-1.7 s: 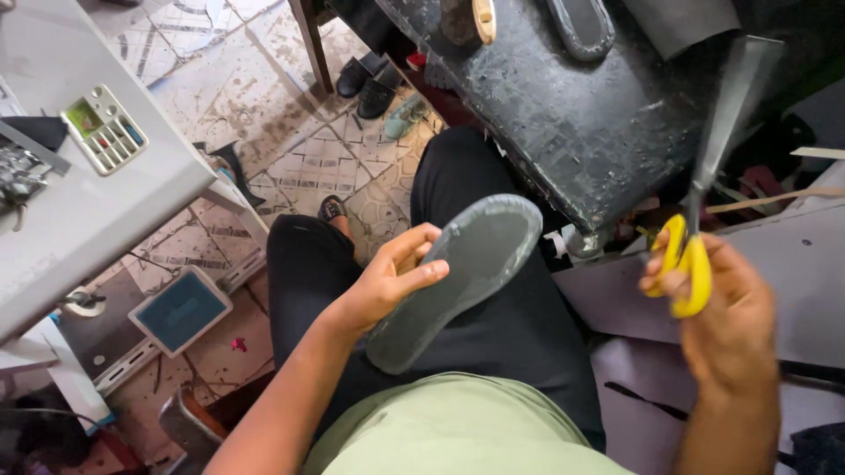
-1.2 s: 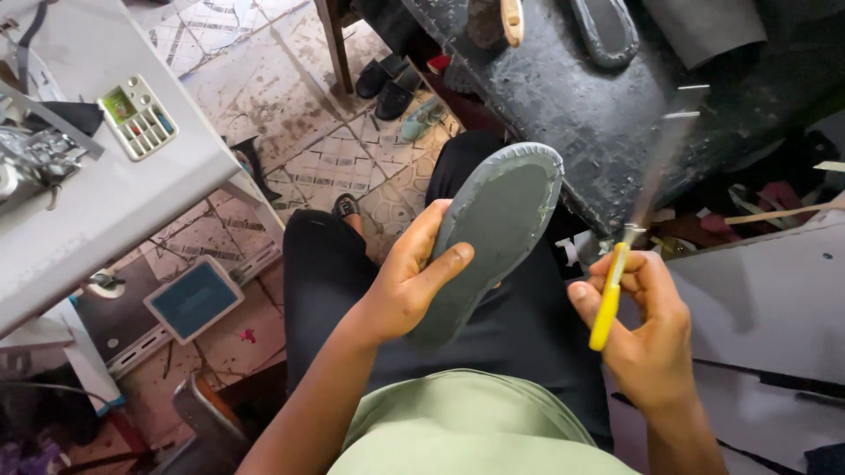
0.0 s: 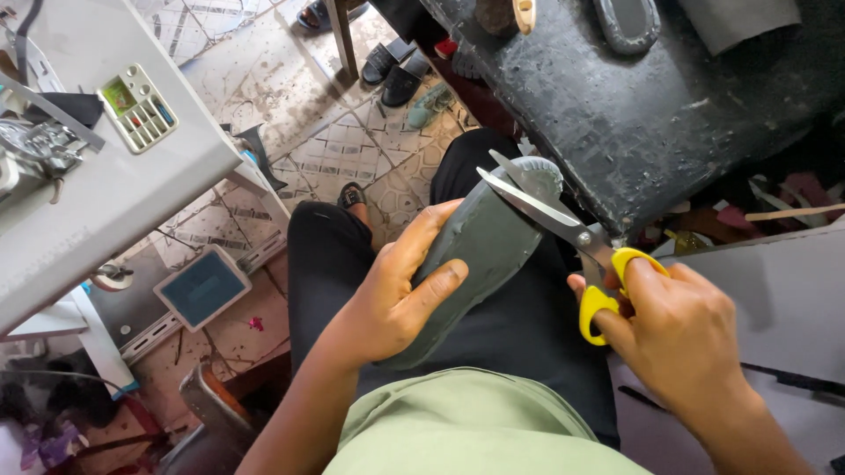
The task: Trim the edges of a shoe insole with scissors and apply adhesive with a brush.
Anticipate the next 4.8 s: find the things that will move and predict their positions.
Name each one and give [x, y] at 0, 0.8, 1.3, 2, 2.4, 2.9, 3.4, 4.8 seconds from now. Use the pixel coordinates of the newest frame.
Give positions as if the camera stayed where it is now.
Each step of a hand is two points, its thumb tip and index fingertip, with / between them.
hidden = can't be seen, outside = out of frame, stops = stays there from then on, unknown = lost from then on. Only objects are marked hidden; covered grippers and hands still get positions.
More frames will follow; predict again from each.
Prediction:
yellow-handled scissors: [585, 239] [608, 241] [613, 238] [617, 244] [620, 237] [610, 240] [613, 245] [598, 252]
left hand: [461, 267]/[475, 209] [450, 270]/[468, 209] [438, 274]/[460, 212] [441, 284]/[465, 218] [441, 276]/[463, 216] [443, 276]/[465, 212] [442, 281]/[467, 212] [484, 273]/[478, 185]
right hand: [601, 310]/[621, 290] [633, 303]/[670, 292] [600, 293]/[668, 280] [614, 302]/[679, 298] [634, 302]/[658, 286] [634, 313]/[666, 287] [635, 304]/[676, 302] [580, 322]/[648, 327]

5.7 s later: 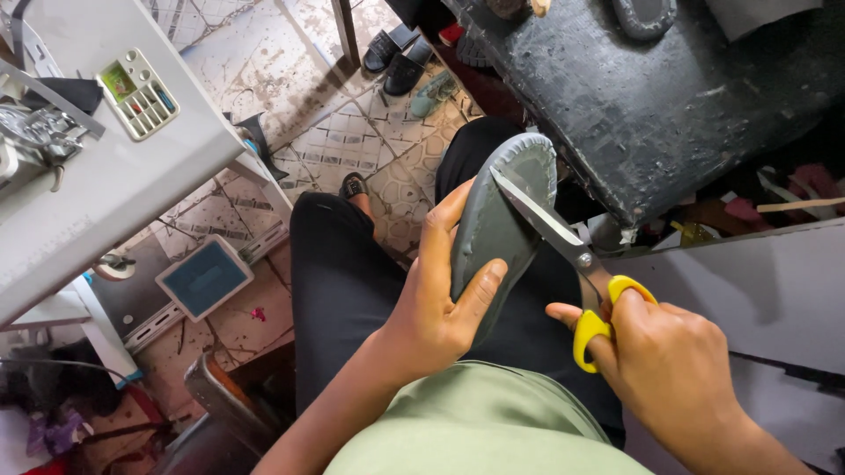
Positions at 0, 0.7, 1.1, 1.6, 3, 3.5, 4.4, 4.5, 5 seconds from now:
dark grey shoe insole: [499, 231] [492, 215] [493, 219] [496, 223] [492, 224] [489, 217] [497, 230] [496, 230] [489, 228]
yellow-handled scissors: [584, 260] [593, 247] [585, 247] [594, 246] [596, 241] [604, 241] [597, 244] stops
left hand: [498, 266]/[480, 183] [488, 247]/[467, 170] [488, 253]/[468, 172] [490, 258]/[472, 177] [485, 259]/[470, 178] [476, 259]/[467, 190] [495, 266]/[473, 174] [493, 264]/[470, 173] [485, 260]/[456, 171]
right hand: [589, 331]/[623, 327] [588, 305]/[620, 319] [574, 312]/[621, 315] [576, 313]/[632, 320] [591, 304]/[642, 307] [613, 310]/[653, 308] [570, 309]/[629, 316] [571, 311]/[627, 317] [592, 309]/[634, 317]

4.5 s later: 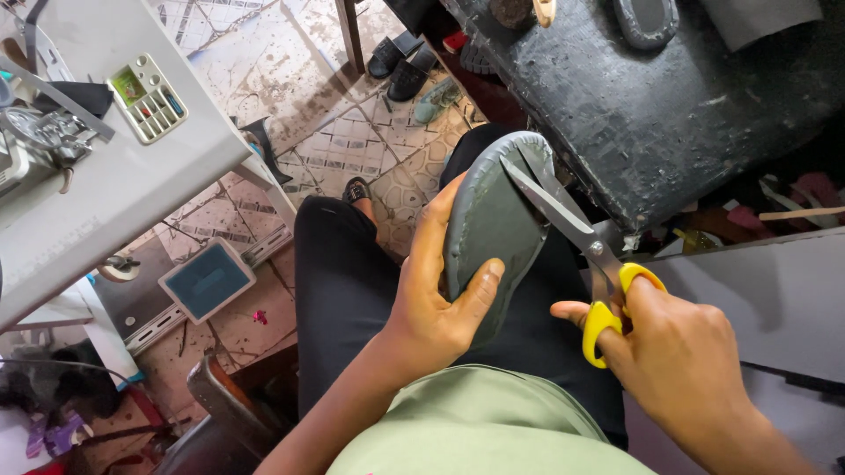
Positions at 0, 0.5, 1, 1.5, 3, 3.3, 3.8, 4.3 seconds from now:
dark grey shoe insole: [499, 232] [492, 230] [495, 230] [492, 227] [492, 224] [496, 234] [537, 264] [500, 241]
yellow-handled scissors: [597, 248] [599, 247] [605, 247] [598, 234] [604, 235] [645, 216] [636, 189] [599, 181]
left hand: [496, 266]/[473, 176] [488, 262]/[460, 174] [488, 265]/[470, 176] [487, 262]/[468, 172] [486, 259]/[475, 170] [495, 263]/[467, 180] [514, 250]/[519, 224] [483, 207]/[484, 217]
right hand: [573, 313]/[630, 320] [594, 311]/[636, 320] [603, 321]/[647, 313] [609, 303]/[643, 303] [626, 304]/[658, 304] [581, 285]/[598, 278] [557, 244]/[558, 237] [541, 251]/[561, 252]

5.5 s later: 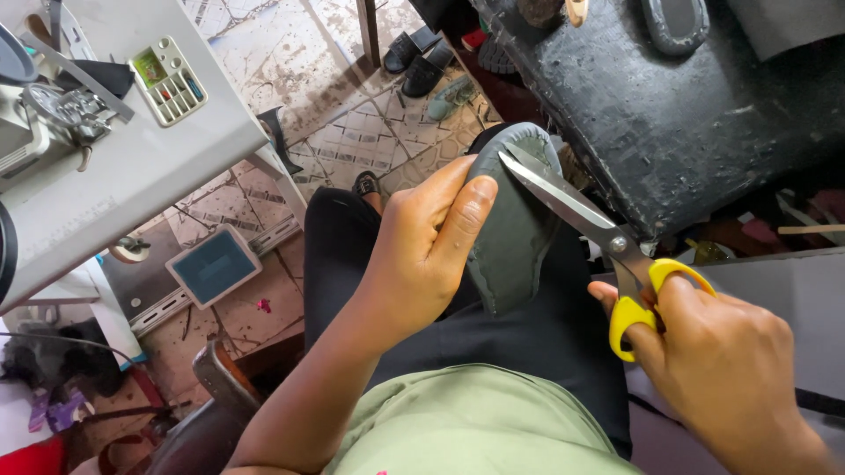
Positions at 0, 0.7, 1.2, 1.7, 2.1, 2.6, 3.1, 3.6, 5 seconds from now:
yellow-handled scissors: [618, 244] [623, 238] [625, 242] [614, 234] [616, 241] [631, 242] [634, 235] [651, 223] [596, 248]
left hand: [488, 184]/[506, 177] [482, 184]/[501, 176] [487, 199]/[495, 195] [483, 196]/[489, 200] [488, 194]/[489, 182] [496, 203]/[495, 180] [498, 203]/[495, 176] [493, 187]/[506, 172] [470, 185]/[486, 202]
right hand: [630, 318]/[677, 327] [637, 313]/[684, 319] [650, 318]/[688, 313] [630, 303]/[666, 297] [635, 317]/[669, 302] [651, 319]/[696, 318] [660, 306]/[705, 310] [620, 293]/[634, 292] [603, 326]/[599, 297]

